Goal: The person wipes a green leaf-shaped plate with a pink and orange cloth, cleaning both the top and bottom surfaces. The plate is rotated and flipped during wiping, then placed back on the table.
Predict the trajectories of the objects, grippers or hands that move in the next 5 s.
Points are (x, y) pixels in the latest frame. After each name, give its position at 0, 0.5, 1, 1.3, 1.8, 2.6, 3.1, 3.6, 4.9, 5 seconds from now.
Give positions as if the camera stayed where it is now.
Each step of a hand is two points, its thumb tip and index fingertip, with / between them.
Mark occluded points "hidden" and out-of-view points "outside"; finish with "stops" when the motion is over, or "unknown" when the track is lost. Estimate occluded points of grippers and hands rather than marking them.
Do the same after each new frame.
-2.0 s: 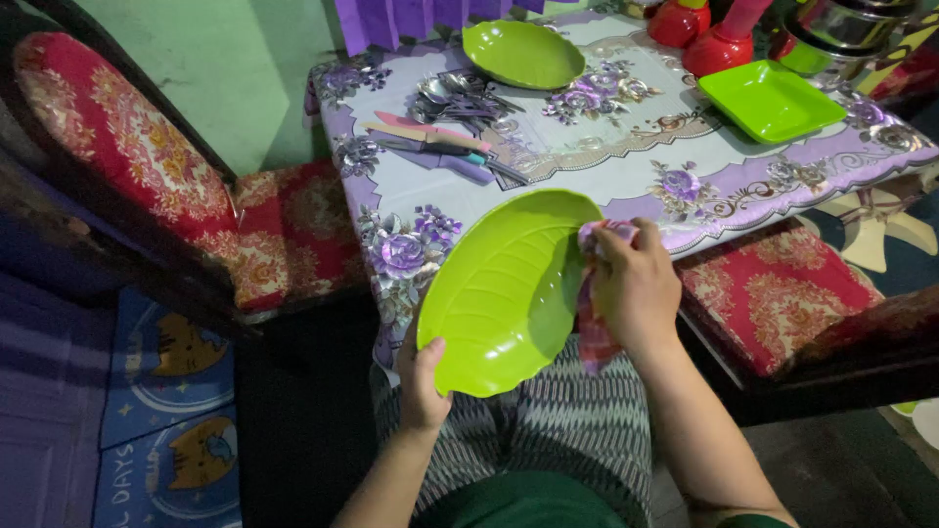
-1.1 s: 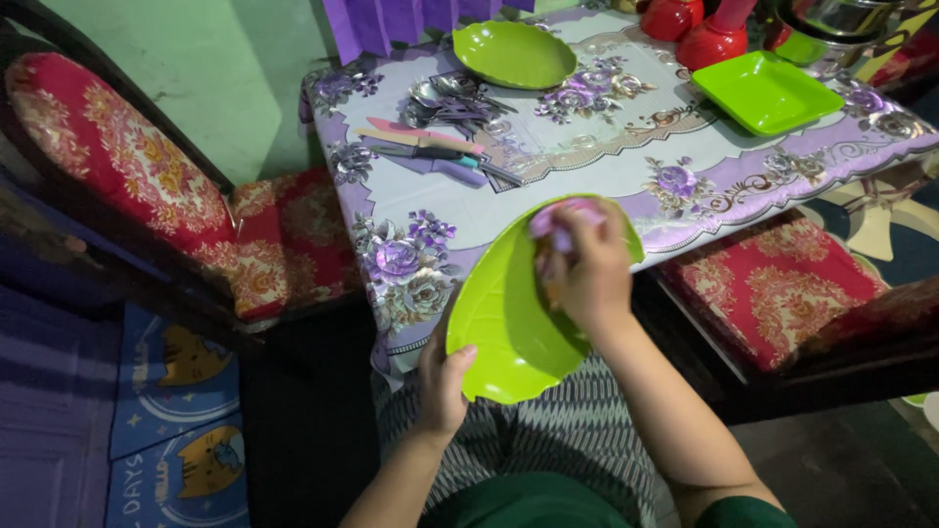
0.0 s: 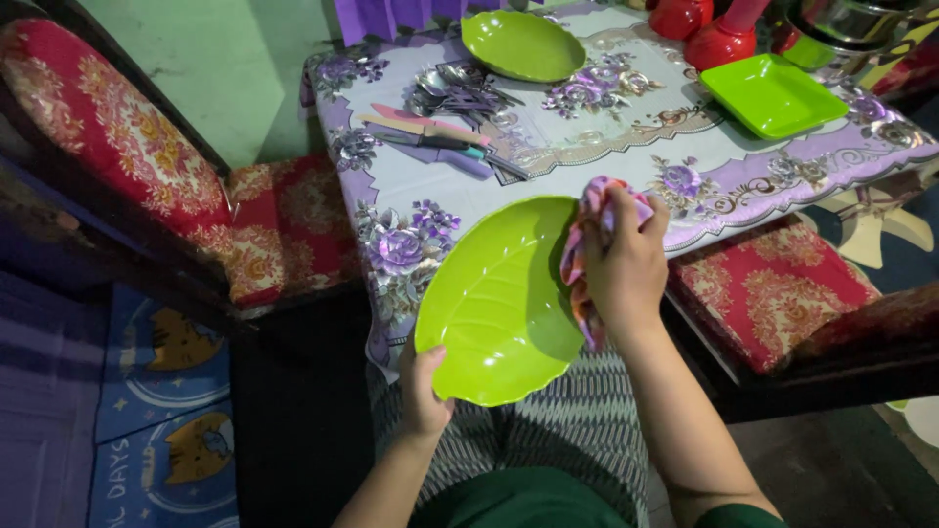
green leaf-shaped plate: (506, 299) (546, 307) (515, 300) (532, 289) (529, 283) (475, 250) (352, 261) (369, 283) (600, 258) (619, 255)
pink and orange checked cloth: (591, 242) (517, 260) (502, 312) (502, 312) (514, 312) (448, 354) (384, 380) (314, 356) (443, 258) (449, 263)
left hand: (438, 350)/(449, 324) (469, 349)/(479, 324) (429, 339)/(435, 318) (451, 346)/(459, 324) (527, 351)/(523, 296) (458, 362)/(447, 333) (375, 397)/(364, 379) (315, 358)/(311, 334) (438, 272)/(438, 232) (437, 277)/(435, 223)
right hand: (590, 223)/(615, 190) (516, 276)/(520, 231) (623, 263)/(732, 232) (581, 308)/(573, 291) (612, 295)/(572, 322) (561, 282)/(543, 247) (442, 282)/(423, 243) (453, 304)/(429, 272) (696, 268)/(667, 257) (712, 273)/(680, 256)

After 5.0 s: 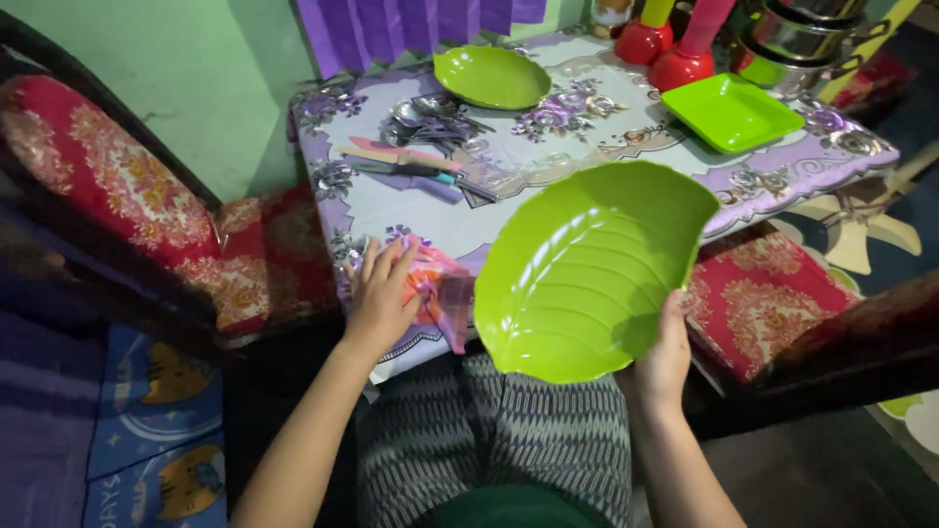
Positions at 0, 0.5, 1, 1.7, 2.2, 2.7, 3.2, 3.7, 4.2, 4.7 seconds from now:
green leaf-shaped plate: (590, 273) (550, 293) (558, 325) (596, 316) (584, 326) (597, 360) (575, 372) (544, 371) (524, 369) (533, 326)
pink and orange checked cloth: (431, 285) (396, 285) (396, 285) (412, 264) (471, 307) (522, 329) (517, 347) (486, 358) (463, 349) (500, 360)
left hand: (421, 299)/(417, 247) (459, 353)/(457, 365) (441, 349)/(437, 382) (418, 281)/(403, 267) (466, 308)/(473, 307) (509, 376)/(516, 310) (512, 343)/(514, 321) (475, 373)/(480, 374) (451, 356)/(460, 333) (488, 376)/(512, 356)
right hand: (678, 287)/(650, 272) (633, 312)/(614, 296) (646, 287)/(642, 268) (709, 295)/(700, 287) (700, 311)/(695, 291) (709, 392)/(670, 356) (615, 374)/(605, 357) (583, 314)/(590, 281) (587, 315)/(580, 299) (598, 314)/(583, 287)

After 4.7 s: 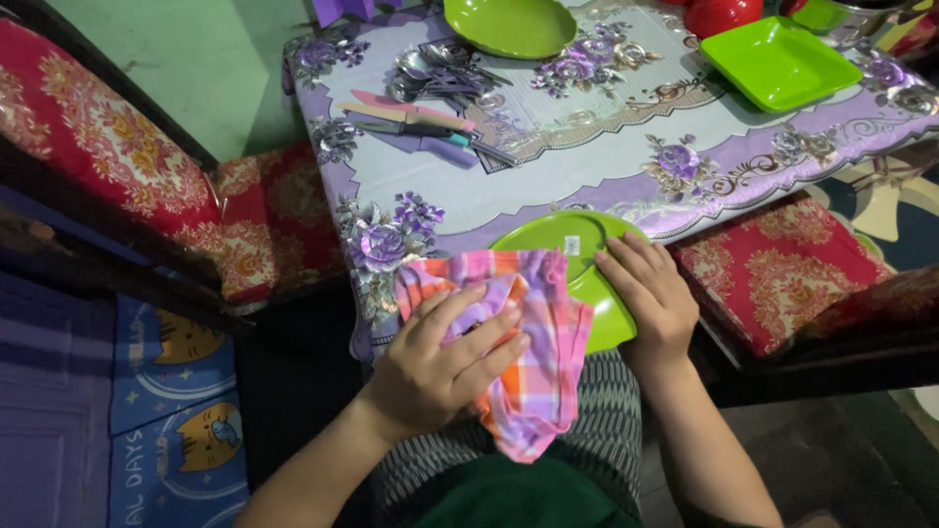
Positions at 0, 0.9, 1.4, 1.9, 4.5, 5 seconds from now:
green leaf-shaped plate: (546, 301) (577, 281) (597, 246) (661, 244) (683, 96) (661, 59)
pink and orange checked cloth: (511, 340) (444, 312) (394, 230) (416, 204) hidden hidden
left hand: (497, 357)/(523, 334) (463, 361)/(440, 306) (394, 242)/(366, 226) (419, 208)/(383, 200) unknown
right hand: (618, 287)/(600, 257) (601, 296)/(627, 243) (641, 284)/(636, 272) (710, 274)/(685, 279) (739, 108)/(758, 73) (634, 164)/(641, 139)

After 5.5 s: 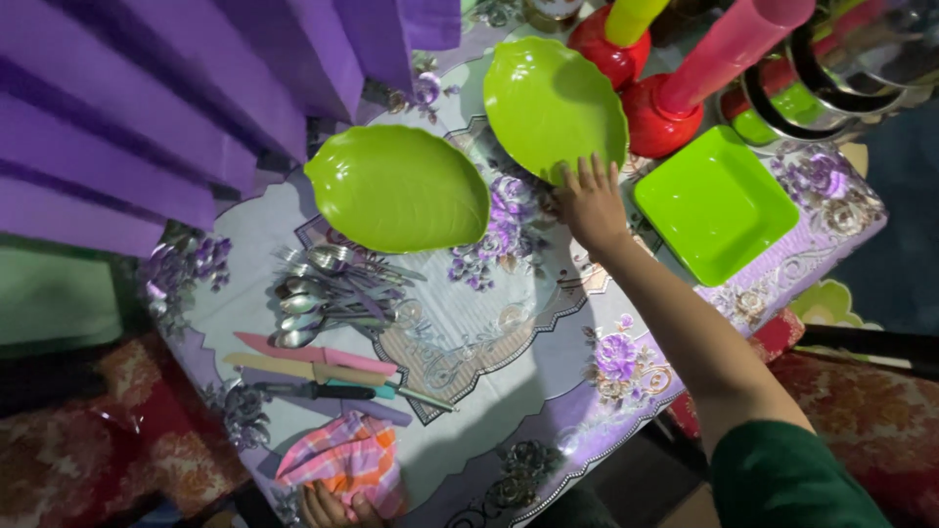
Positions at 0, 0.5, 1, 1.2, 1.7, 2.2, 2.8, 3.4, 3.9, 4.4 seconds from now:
green leaf-shaped plate: (555, 111) (482, 107) stops
green leaf-shaped plate: (398, 188) (455, 153) (545, 262) (544, 264) (513, 256) (496, 188) (482, 240) (500, 232) (485, 242) (485, 291)
pink and orange checked cloth: (343, 462) (365, 413) (375, 399) (355, 391) (247, 444) (278, 395) (304, 354) (529, 288) (543, 302) (438, 231)
left hand: (354, 498)/(354, 496) (373, 445)/(338, 425) (393, 429)/(347, 419) (376, 421)/(327, 409) (284, 497)/(211, 475) unknown
right hand: (555, 192)/(560, 169) (518, 187)/(530, 182) (574, 323)/(575, 305) (562, 351)/(573, 325) (600, 348)/(604, 336) (606, 318)/(612, 304) (547, 298)/(546, 291) (572, 304)/(569, 292) (587, 302)/(574, 289) (589, 320)/(561, 311)

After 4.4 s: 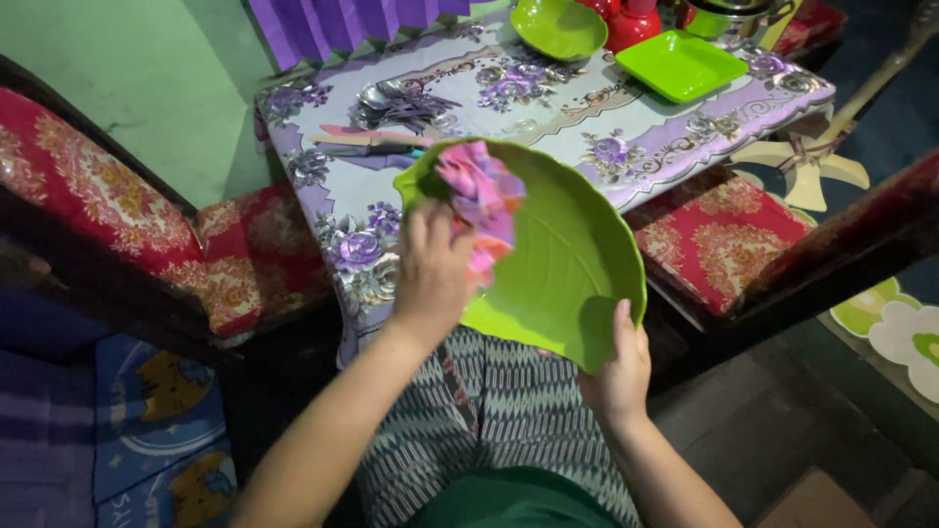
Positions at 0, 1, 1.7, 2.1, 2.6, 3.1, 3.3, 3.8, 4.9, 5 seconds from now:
green leaf-shaped plate: (531, 252) (503, 285) (543, 302) (557, 298) (535, 297) (526, 302) (524, 292) stops
pink and orange checked cloth: (478, 205) (585, 346) (436, 245) (440, 272) (436, 271) (429, 268) (459, 291) (427, 252) (453, 287) (460, 298)
left hand: (488, 279)/(490, 235) (570, 393)/(582, 349) (426, 285)/(424, 271) (447, 317)/(449, 297) (448, 331)/(463, 279) (444, 310)/(462, 276) (483, 359)/(481, 333) (446, 291)/(461, 256) (482, 296)/(495, 247) (478, 309)/(491, 252)
right hand: (627, 290)/(598, 282) (611, 336)/(596, 330) (646, 340)/(624, 326) (659, 341)/(643, 327) (635, 340)/(619, 322) (618, 339)/(604, 325) (611, 330)/(598, 314) (607, 336)/(594, 324) stops

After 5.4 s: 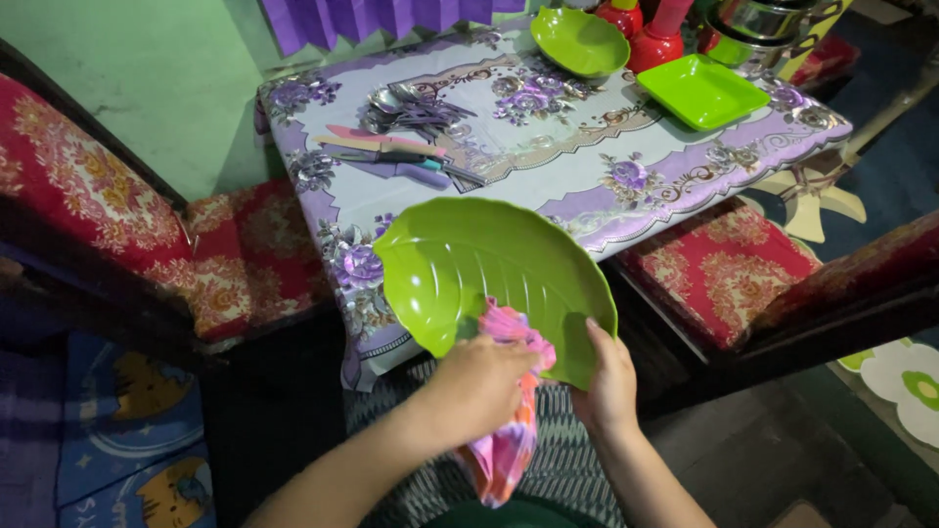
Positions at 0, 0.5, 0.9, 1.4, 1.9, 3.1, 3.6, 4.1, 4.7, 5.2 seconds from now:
green leaf-shaped plate: (496, 289) (526, 272) (519, 275) (498, 281) (504, 268) (470, 258) (470, 251) (480, 258) (465, 266) (480, 268)
pink and orange checked cloth: (508, 389) (512, 328) (470, 284) (493, 386) (472, 305) (536, 389) (534, 374) (524, 368) (518, 329) (463, 320)
left hand: (515, 383)/(546, 357) (527, 345)/(544, 331) (492, 300)/(515, 275) (511, 387)/(541, 355) (489, 304)/(494, 316) (552, 396)/(580, 353) (549, 374)/(575, 332) (543, 384)/(560, 361) (531, 332)/(548, 304) (478, 333)/(488, 305)
right hand: (590, 324)/(580, 318) (609, 311)/(597, 302) (612, 313)/(592, 308) (596, 317)/(582, 313) (601, 317)/(586, 304) (609, 291)/(569, 283) (599, 307)/(558, 296) (626, 299)/(573, 287) (610, 304)/(557, 284) (623, 302)/(570, 284)

